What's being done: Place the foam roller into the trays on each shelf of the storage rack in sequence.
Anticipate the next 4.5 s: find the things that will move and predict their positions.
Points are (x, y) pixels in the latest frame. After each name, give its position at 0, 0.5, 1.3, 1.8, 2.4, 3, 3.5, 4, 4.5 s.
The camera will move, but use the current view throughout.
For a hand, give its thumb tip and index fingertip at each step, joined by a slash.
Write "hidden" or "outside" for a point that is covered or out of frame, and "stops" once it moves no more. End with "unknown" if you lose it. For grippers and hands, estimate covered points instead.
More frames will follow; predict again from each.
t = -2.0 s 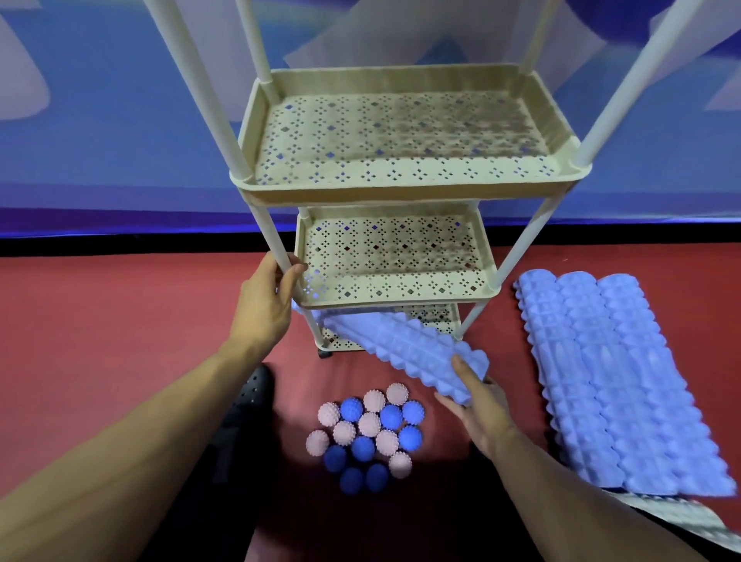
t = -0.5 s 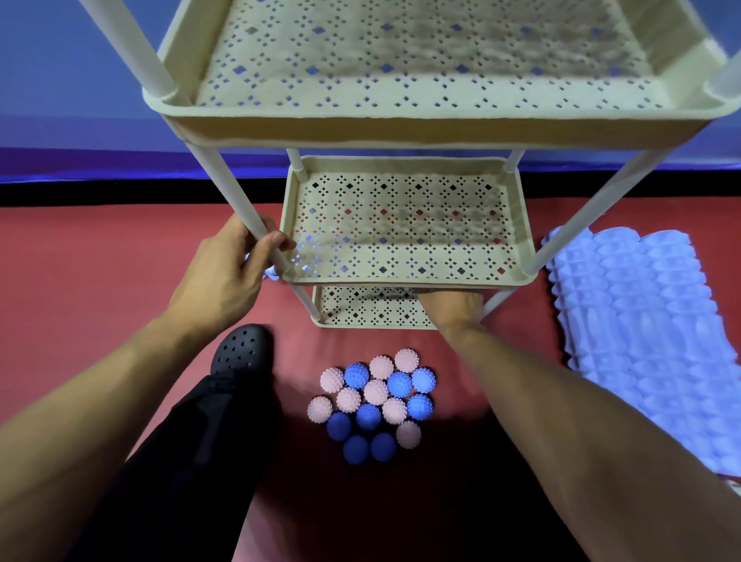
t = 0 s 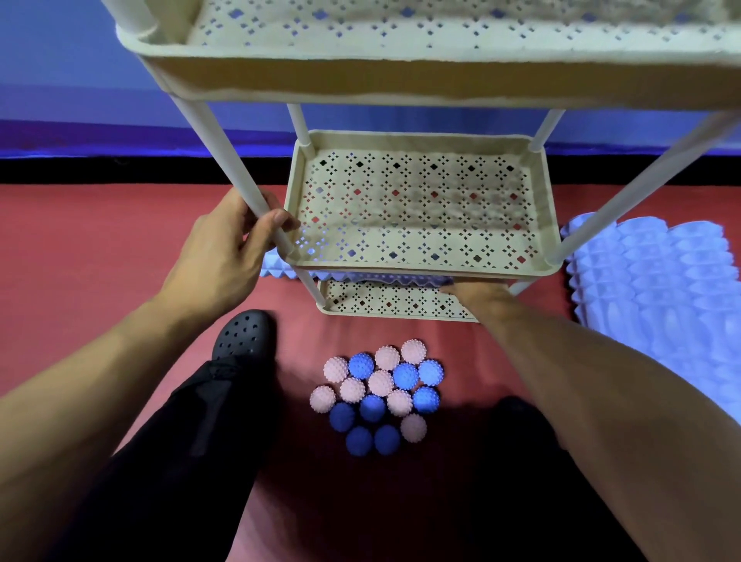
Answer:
long blue foam roller: (379, 262) (378, 271) (398, 269) stops
long blue foam roller: (616, 327) (616, 327) (616, 327) (616, 327) (612, 316) hidden hidden outside (434, 475)
left hand: (276, 208)/(281, 217) (280, 207)/(280, 214) (449, 348)/(415, 309) (494, 372)/(462, 343) (493, 369)/(464, 339) unknown

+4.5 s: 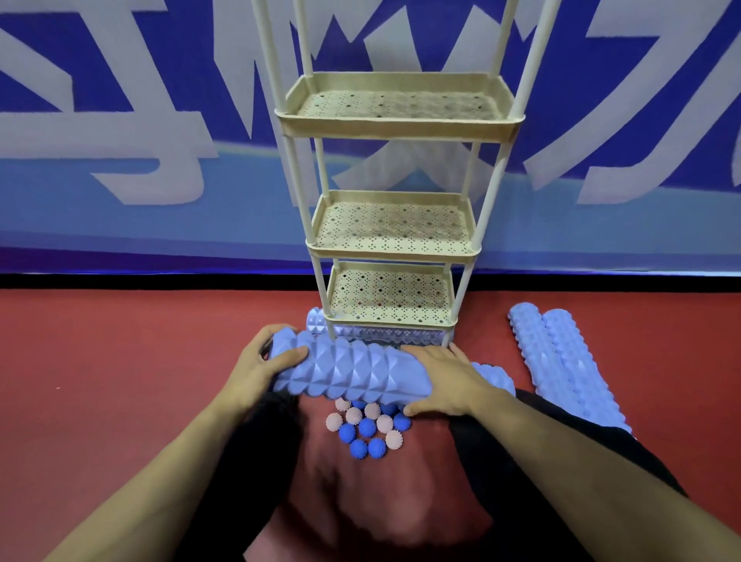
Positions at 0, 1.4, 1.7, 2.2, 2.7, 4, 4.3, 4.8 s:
long blue foam roller: (388, 373) (393, 351) (384, 353) (381, 348) (377, 339) (355, 332) (352, 325) (380, 327)
left hand: (304, 352)/(298, 334) (370, 342)/(368, 351) (387, 336)/(385, 342) (381, 334)/(379, 337) (329, 336)/(296, 304) (305, 336)/(281, 312) (308, 340)/(278, 314) (328, 341)/(304, 313)
right hand: (403, 410)/(404, 346) (375, 354)/(404, 337) (374, 353)/(396, 342) (431, 361)/(433, 369) (432, 347)/(438, 349) (415, 350)/(427, 335) (417, 340)/(419, 329) (436, 339)/(445, 323)

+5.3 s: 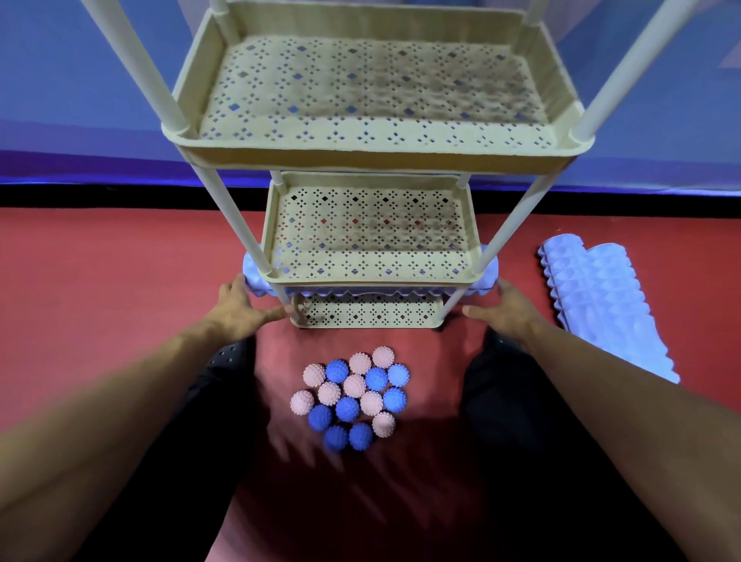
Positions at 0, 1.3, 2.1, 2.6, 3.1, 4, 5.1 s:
long blue foam roller: (581, 313) (581, 313) (570, 327) (640, 300) outside (442, 307) (442, 273)
left hand: (293, 314)/(258, 287) (527, 346)/(505, 311) (518, 356)/(494, 326) (574, 337)/(536, 295) outside unknown
right hand: (465, 311)/(476, 286) (603, 392)/(623, 383) (576, 390)/(602, 375) (689, 330)/(674, 359) outside/(704, 360) outside (458, 380)/(530, 301)

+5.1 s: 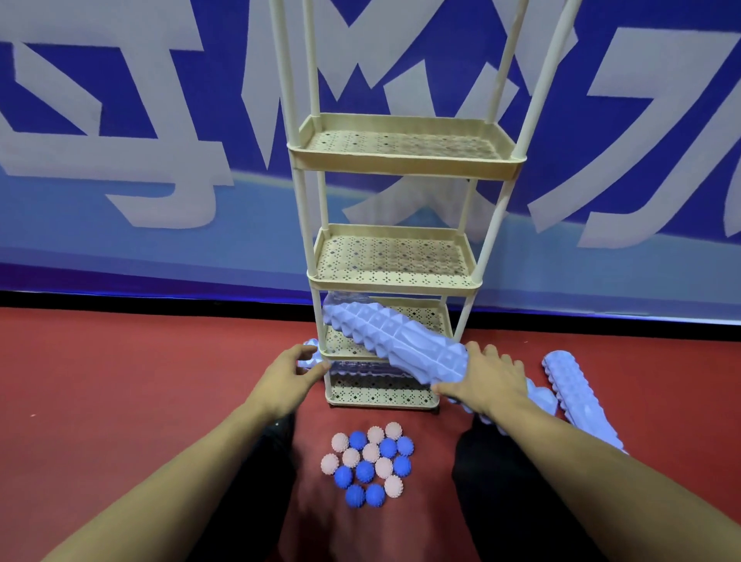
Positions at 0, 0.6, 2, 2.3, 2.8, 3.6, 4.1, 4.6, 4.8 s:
long blue foam roller: (431, 353) (385, 331) (387, 312) stops
long blue foam roller: (586, 408) (586, 408) (586, 408) (586, 408) (586, 408) (586, 408) (582, 402) (616, 318) (601, 320)
left hand: (328, 363)/(321, 349) (332, 355)/(327, 345) (358, 364)/(340, 344) (368, 364)/(351, 343) (450, 391)/(438, 361) (496, 425)/(477, 404) (487, 407)/(471, 389) (487, 357)/(466, 333) (489, 363)/(459, 330)
right hand: (431, 387)/(468, 354) (381, 342)/(414, 323) (429, 312)/(433, 312) (405, 321)/(424, 334) (528, 384)/(528, 363) (575, 448)/(621, 459) (570, 428)/(599, 440) (581, 334)/(573, 347) (543, 335)/(532, 349)

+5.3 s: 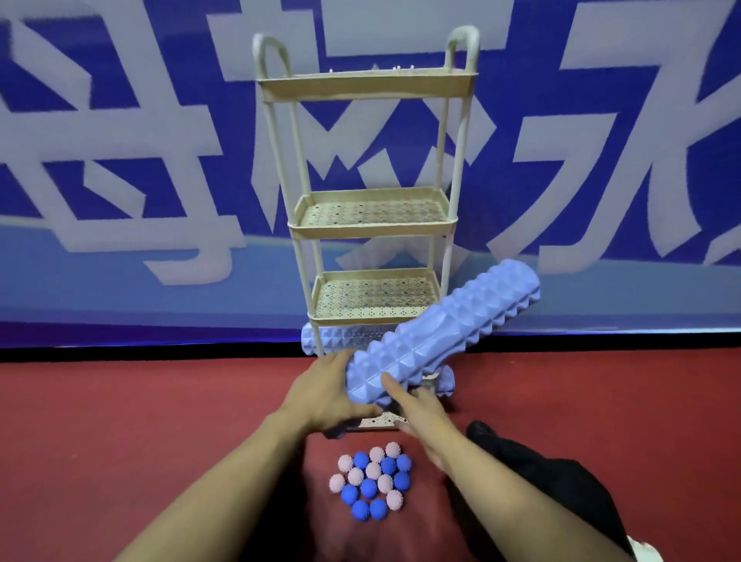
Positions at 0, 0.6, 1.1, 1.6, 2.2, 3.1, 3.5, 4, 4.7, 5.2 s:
long blue foam roller: (440, 333) (382, 359) (387, 349) (390, 326) (373, 313) (368, 317) (368, 317) (362, 331) (352, 328) (353, 325)
left hand: (385, 411)/(362, 367) (302, 400)/(307, 339) (310, 371)/(304, 324) (313, 359)/(293, 343) (359, 347)/(336, 353) (376, 340)/(380, 348) (327, 375)/(334, 370) (286, 322)/(291, 316) (282, 326)/(285, 324) (285, 332)/(284, 329)
right hand: (379, 381)/(377, 392) (415, 386)/(415, 325) (407, 380)/(424, 343) (412, 377)/(439, 344) (380, 351)/(404, 345) (421, 345)/(440, 350) (422, 337)/(444, 344) (414, 341)/(430, 336) (414, 333)/(428, 332) (411, 332)/(423, 325)

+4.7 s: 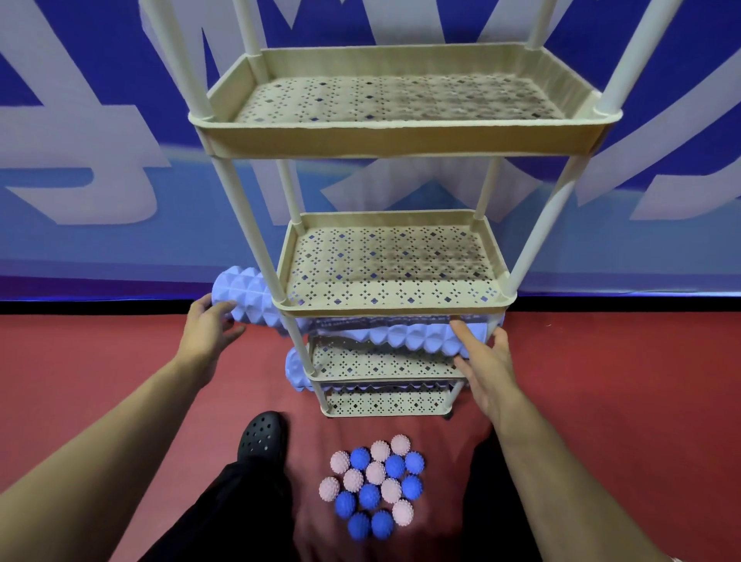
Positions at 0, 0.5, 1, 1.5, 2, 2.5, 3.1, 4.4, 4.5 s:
long blue foam roller: (350, 322) (352, 315) (390, 317) (385, 333) stops
left hand: (234, 307)/(241, 301) (238, 318)/(239, 307) (283, 349)/(264, 310) (288, 367)/(266, 326) (435, 417)/(414, 377) outside/(669, 485) outside/(679, 511) (740, 540)/(677, 443) (730, 530)/(664, 422)
right hand: (451, 323)/(471, 316) (450, 330)/(465, 308) (477, 340)/(514, 303) (476, 352)/(512, 320) (561, 399)/(578, 359) outside outside outside outside

